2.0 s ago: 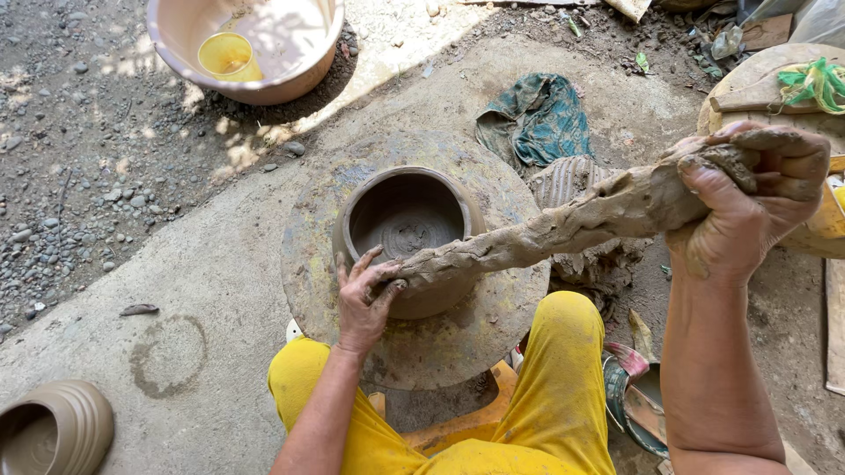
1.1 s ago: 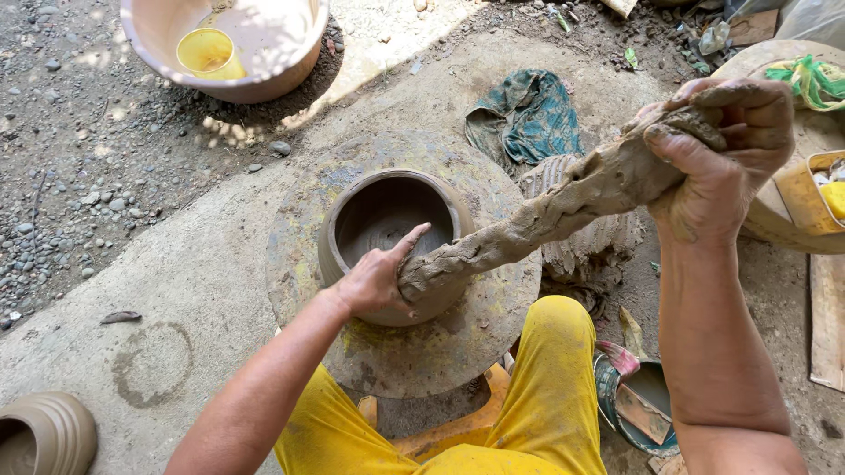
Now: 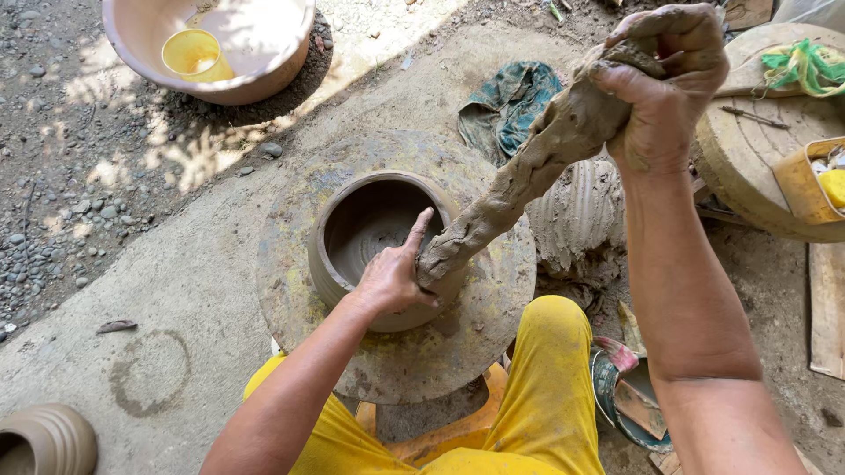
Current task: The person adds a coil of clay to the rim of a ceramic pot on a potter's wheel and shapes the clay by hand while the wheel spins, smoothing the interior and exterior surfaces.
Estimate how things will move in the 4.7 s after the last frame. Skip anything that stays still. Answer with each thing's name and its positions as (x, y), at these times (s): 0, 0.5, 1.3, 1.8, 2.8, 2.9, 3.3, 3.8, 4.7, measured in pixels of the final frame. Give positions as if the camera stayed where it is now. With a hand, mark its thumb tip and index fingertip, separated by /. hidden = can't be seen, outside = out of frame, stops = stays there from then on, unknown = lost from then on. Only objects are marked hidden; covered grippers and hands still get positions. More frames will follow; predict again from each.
clay coil: (531, 172) (520, 155) (525, 196) (513, 191) (487, 193) (481, 196) (476, 196) stops
left hand: (434, 308)/(422, 205) (451, 305)/(426, 196) (382, 271)/(337, 213) (410, 311)/(426, 208) (410, 313)/(417, 203) (412, 310)/(420, 202) (416, 309)/(419, 198) (428, 305)/(423, 190) (453, 285)/(432, 187)
right hand: (612, 67)/(646, 40) (583, 57)/(615, 28) (597, 105)/(632, 82) (568, 102)/(600, 81) (529, 113)/(552, 88) (524, 107)/(547, 83) (522, 106)/(541, 84) (522, 108)/(544, 86) (524, 107)/(545, 92)

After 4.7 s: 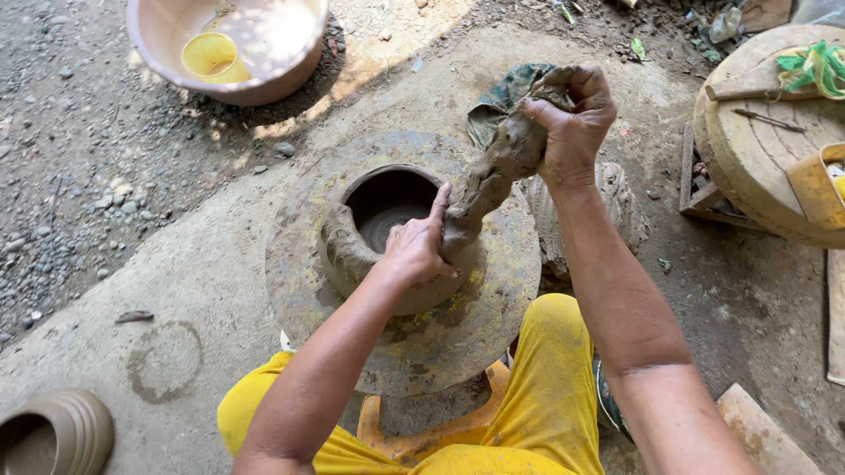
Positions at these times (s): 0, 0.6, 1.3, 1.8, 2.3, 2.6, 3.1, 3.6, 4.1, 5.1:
clay coil: (482, 191) (477, 217) (473, 227) (463, 237) (459, 241) (463, 239) (466, 228) (467, 221) (458, 211) (461, 234)
left hand: (460, 278)/(440, 180) (320, 302)/(287, 303) (417, 304)/(443, 204) (412, 312)/(443, 212) (416, 317)/(443, 212) (425, 310)/(446, 208) (440, 299)/(443, 196) (451, 287)/(440, 184) (465, 267)/(419, 171) (447, 293)/(436, 184)
right hand: (534, 100)/(556, 85) (543, 124)/(565, 103) (527, 150)/(551, 129) (516, 164)/(538, 143) (515, 175)/(537, 158) (512, 175)/(535, 158) (503, 159)/(524, 147) (489, 158)/(507, 143) (466, 144)/(483, 130) (470, 185)/(485, 172)

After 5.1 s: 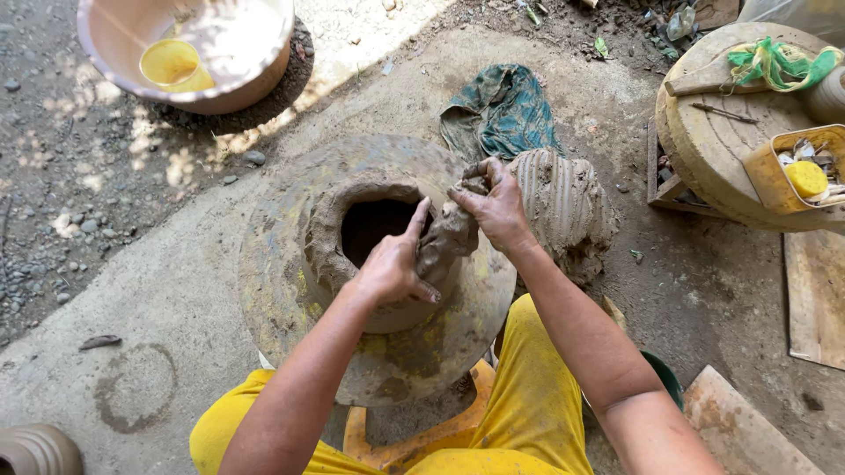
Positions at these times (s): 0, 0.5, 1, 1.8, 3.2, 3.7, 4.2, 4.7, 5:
clay coil: (445, 240) (443, 247) (441, 246) (434, 258) (437, 254) (434, 259) (424, 265) (423, 263) hidden
left hand: (434, 299)/(417, 192) (427, 314)/(426, 199) (429, 310)/(425, 199) (433, 301)/(397, 207) (439, 304)/(413, 203) (437, 307)/(409, 201) (427, 321)/(409, 204) (425, 324)/(414, 199) (429, 316)/(424, 212)
right hand: (451, 192)/(465, 178) (446, 207)/(458, 196) (446, 207)/(459, 204) (441, 232)/(462, 195) (457, 206)/(478, 177) (461, 243)/(484, 202) (484, 226)/(532, 206) (467, 229)/(506, 195) (465, 237)/(508, 205)

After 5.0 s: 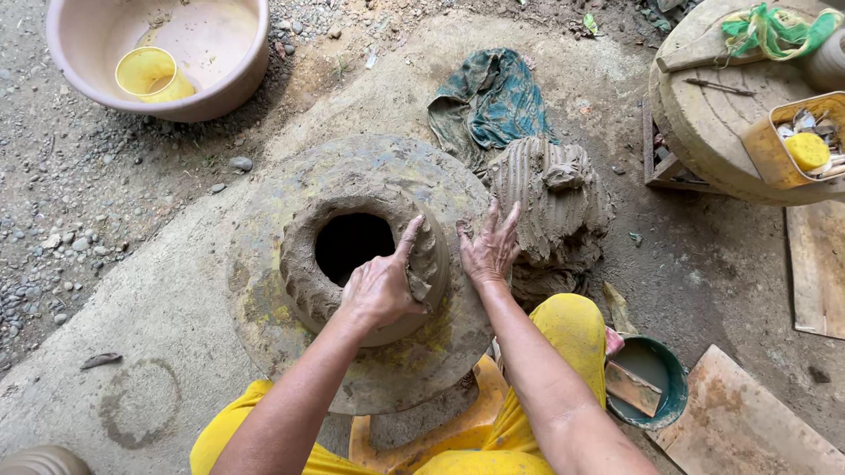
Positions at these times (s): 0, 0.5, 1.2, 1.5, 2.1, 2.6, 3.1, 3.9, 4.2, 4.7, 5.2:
wet clay pot: (363, 264) (361, 264) (368, 263) (364, 259) (358, 248) (360, 237) (357, 237) (352, 232) (348, 234) stops
round potter's wheel: (363, 274) (362, 273) (368, 275) (365, 271) (361, 257) (360, 248) (358, 253) (358, 253) (357, 252) stops
left hand: (424, 316)/(411, 210) (431, 304)/(395, 203) (436, 256)/(400, 191) (421, 227)/(375, 175) (264, 305)/(233, 308) (315, 346)/(281, 375) (252, 326)/(234, 329) (242, 323)/(240, 322) (303, 352)/(270, 381) (263, 344)/(254, 345) (344, 371)/(328, 389)
right hand: (458, 229)/(500, 194) (461, 241)/(503, 208) (460, 236)/(500, 199) (440, 213)/(431, 194) (444, 208)/(428, 197) (451, 217)/(436, 199) (445, 220)/(434, 207) (444, 225)/(431, 208) (442, 225)/(428, 209) (439, 227)/(426, 214) (441, 235)/(426, 218)

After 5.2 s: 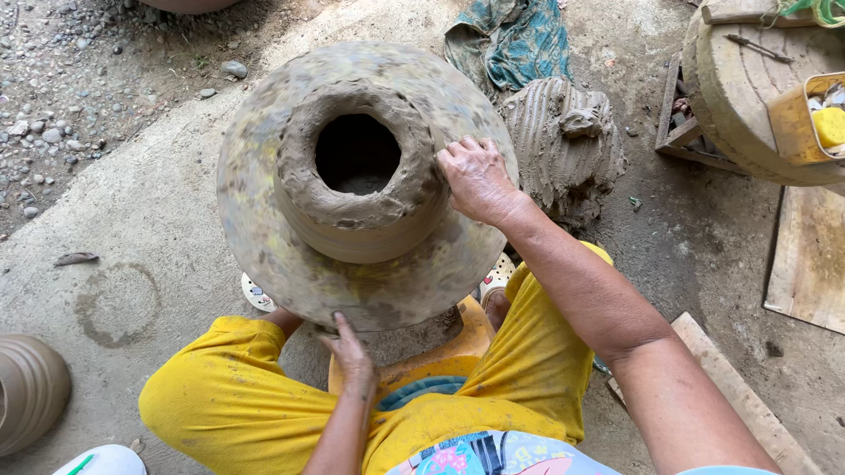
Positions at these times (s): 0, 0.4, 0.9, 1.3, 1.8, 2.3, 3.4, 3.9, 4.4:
wet clay pot: (360, 172) (365, 171) (374, 166) (374, 166) (374, 166) (375, 173) (372, 187) stops
round potter's wheel: (366, 187) (367, 186) (364, 183) (363, 181) (368, 190) (368, 190) (363, 206) stops
left hand: (337, 313)/(318, 329) (271, 277)/(239, 280) (286, 273)/(232, 282) (302, 282)/(263, 303) (321, 254)/(256, 235) (354, 221)/(296, 192) (387, 111)/(386, 104) (393, 115)/(415, 69) (378, 131)/(398, 55)
right hand: (460, 185)/(446, 164) (462, 217)/(443, 203) (684, 74)/(688, 42) (613, 113)/(677, 43) (565, 99)/(564, 102) (430, 158)/(420, 107) (493, 217)/(499, 203) (492, 215)/(487, 210) (479, 219)/(481, 222)

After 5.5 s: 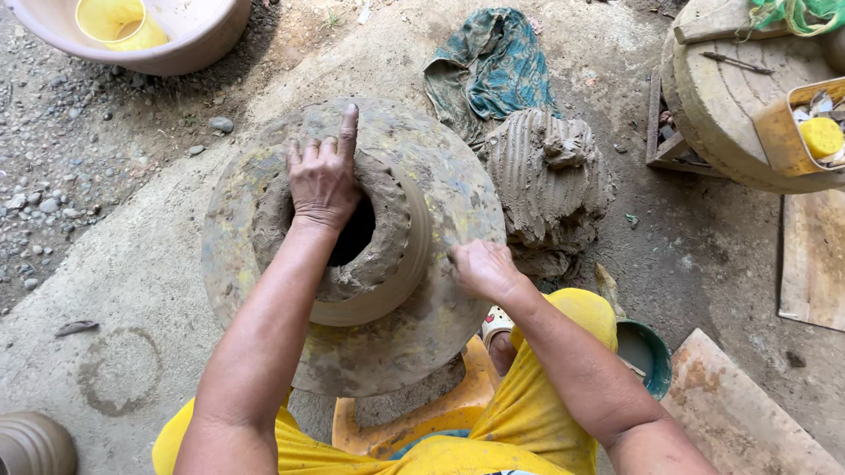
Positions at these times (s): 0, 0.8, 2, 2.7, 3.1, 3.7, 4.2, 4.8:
left hand: (336, 170)/(346, 106) (351, 152)/(372, 104) (355, 159)/(375, 112) (358, 154)/(377, 109) (352, 174)/(359, 94) (349, 158)/(380, 104) (361, 168)/(379, 110) (356, 170)/(362, 102)
right hand: (460, 262)/(457, 259) (450, 249)/(447, 212) (456, 248)/(449, 234) (448, 253)/(454, 229) (454, 253)/(452, 228) (455, 248)/(445, 211) (452, 267)/(447, 249) (457, 260)/(447, 246)

